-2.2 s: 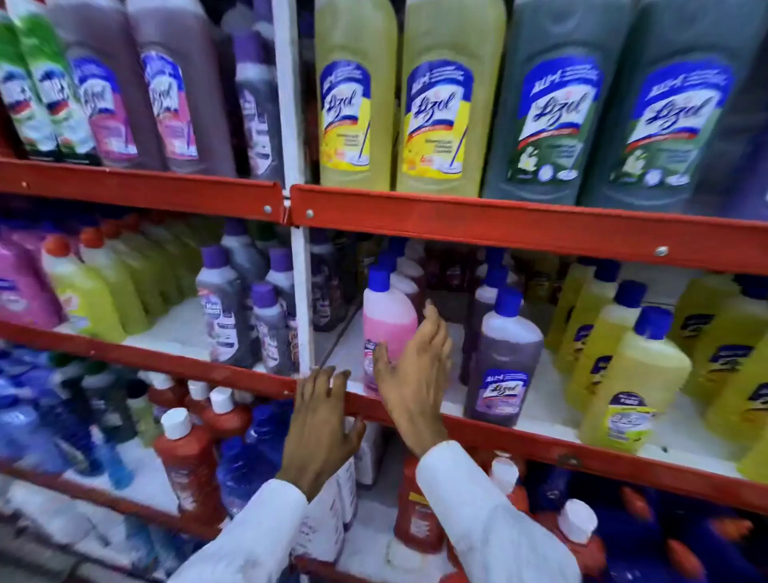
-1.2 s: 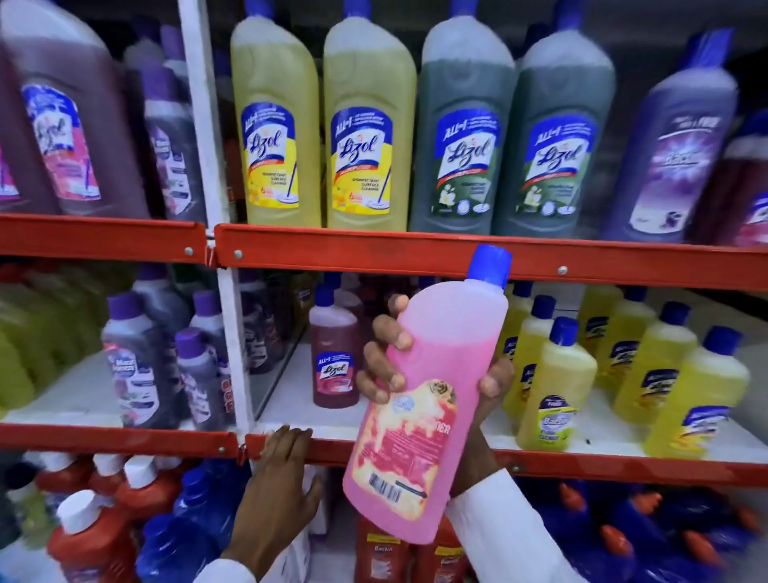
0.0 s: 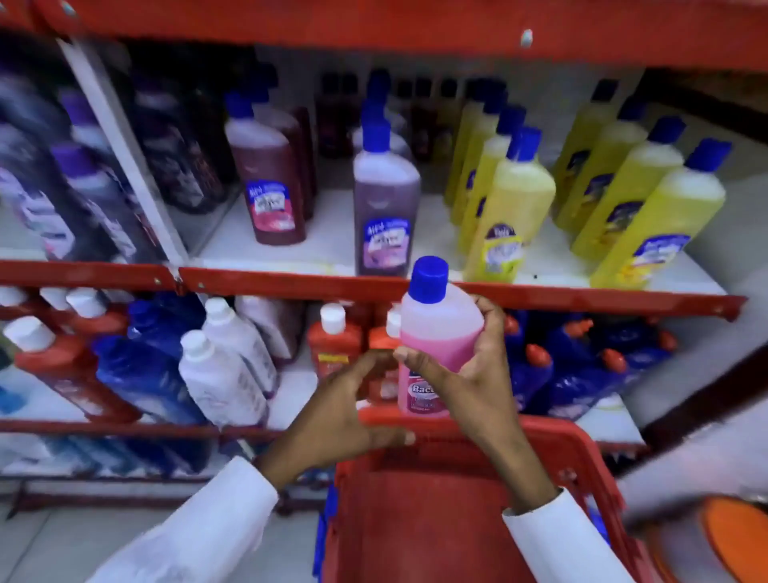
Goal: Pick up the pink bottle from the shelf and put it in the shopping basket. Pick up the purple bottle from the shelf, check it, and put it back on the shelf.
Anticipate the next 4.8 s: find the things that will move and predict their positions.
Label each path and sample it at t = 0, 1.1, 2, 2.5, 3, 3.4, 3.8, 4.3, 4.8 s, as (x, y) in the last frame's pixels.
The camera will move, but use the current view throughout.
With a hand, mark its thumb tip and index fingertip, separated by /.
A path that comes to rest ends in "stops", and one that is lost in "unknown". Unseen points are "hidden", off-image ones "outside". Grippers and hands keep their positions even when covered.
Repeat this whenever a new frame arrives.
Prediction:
pink bottle with blue cap: (434, 343) (431, 473) hidden hidden hidden hidden hidden hidden hidden
purple Lizol bottle: (384, 204) (384, 204) (385, 207) (420, 206) (434, 192) (424, 160) (402, 177) (383, 206) (378, 209)
left hand: (417, 439)/(408, 358) (399, 454)/(410, 428) (334, 300)/(325, 279) (335, 305)/(325, 287) (334, 305)/(325, 286) (336, 309)/(328, 283) (336, 305)/(328, 278) stops
right hand: (399, 356)/(457, 296) (444, 459)/(433, 432) (349, 217)/(410, 197) (433, 187)/(390, 145) (416, 200)/(396, 135) (369, 156)/(476, 124) (354, 167)/(443, 137) (342, 202)/(413, 179) (337, 206)/(409, 174)

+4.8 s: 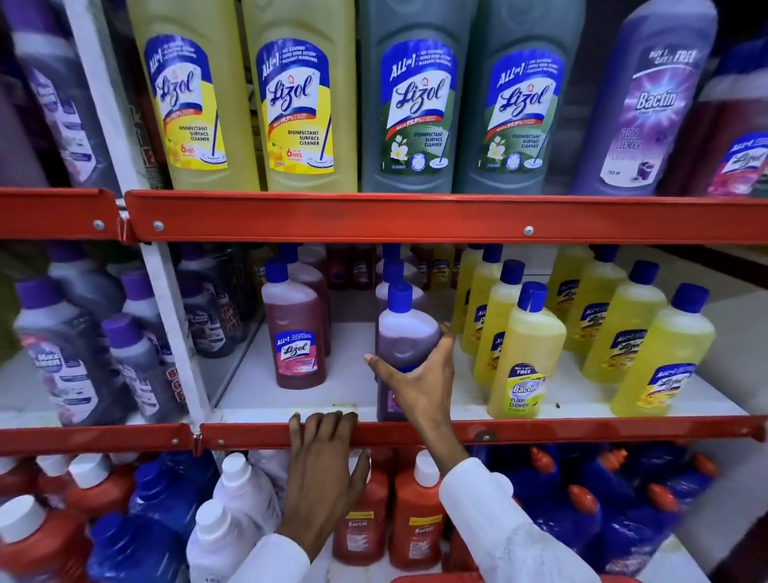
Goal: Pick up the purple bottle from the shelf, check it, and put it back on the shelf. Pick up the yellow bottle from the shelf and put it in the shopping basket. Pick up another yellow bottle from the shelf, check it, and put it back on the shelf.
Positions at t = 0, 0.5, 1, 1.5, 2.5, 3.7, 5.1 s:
yellow Bactin bottle: (526, 355) (528, 352) (577, 348) (668, 381) (626, 450) outside hidden
left hand: (367, 454)/(355, 421) (461, 453)/(456, 421) (479, 456)/(472, 418) (485, 461)/(479, 421) (641, 545)/(604, 483) outside (580, 463)/(578, 419)
right hand: (367, 356)/(430, 321) (497, 365)/(566, 352) (562, 348)/(586, 313) (705, 392)/(620, 330) (593, 449)/(643, 398) outside unknown

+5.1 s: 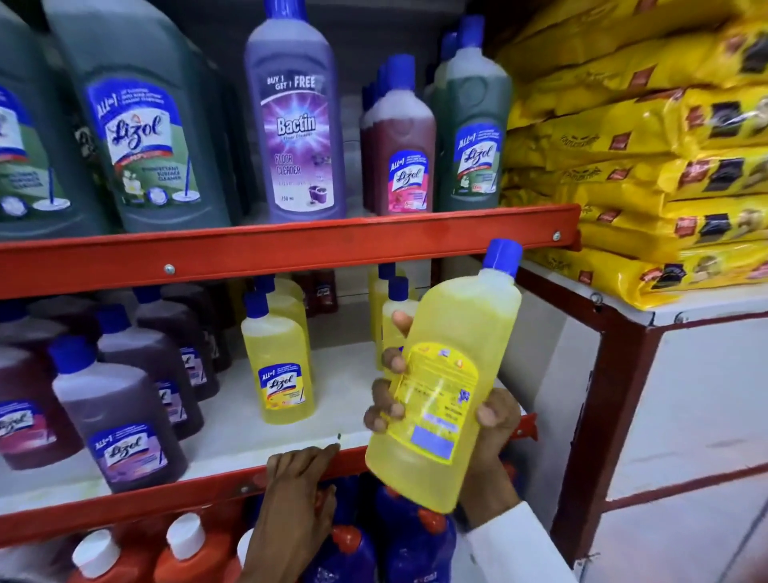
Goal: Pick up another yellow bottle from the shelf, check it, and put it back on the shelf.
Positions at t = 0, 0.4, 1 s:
yellow Lizol bottle: hidden (444, 373) (437, 334)

